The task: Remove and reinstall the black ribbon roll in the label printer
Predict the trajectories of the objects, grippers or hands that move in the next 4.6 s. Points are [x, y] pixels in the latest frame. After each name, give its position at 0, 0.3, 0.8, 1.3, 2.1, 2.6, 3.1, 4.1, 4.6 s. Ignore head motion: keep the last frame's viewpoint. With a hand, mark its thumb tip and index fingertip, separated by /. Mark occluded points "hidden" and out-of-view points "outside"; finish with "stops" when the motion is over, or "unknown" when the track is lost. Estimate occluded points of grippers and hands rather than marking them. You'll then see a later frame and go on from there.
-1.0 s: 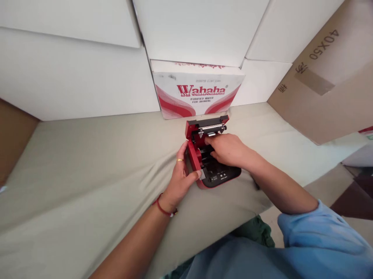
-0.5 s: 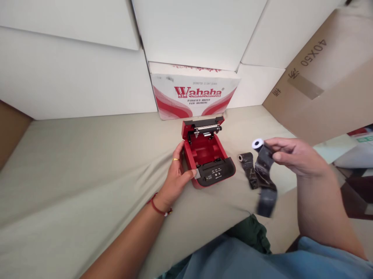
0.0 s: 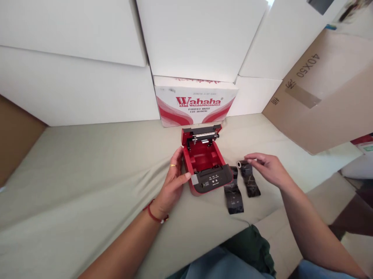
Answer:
black ribbon roll: [247, 170] [245, 168] [294, 198] [203, 159] [197, 162] [202, 163] [202, 162] hidden hidden
left hand: [190, 173]/[183, 148] [183, 164]/[180, 150] [178, 173]/[176, 174] [179, 173]/[182, 171] [201, 196]/[216, 186] [204, 195]/[216, 185] [205, 193]/[217, 187] [191, 182]/[196, 161] [192, 179]/[173, 149]
right hand: [245, 162]/[240, 161] [245, 166]/[238, 161] [251, 181]/[244, 166] [210, 159]/[201, 153] [213, 172]/[204, 171] [229, 191]/[216, 186] [222, 126]/[213, 119] [226, 166]/[214, 163] [225, 191]/[214, 184]

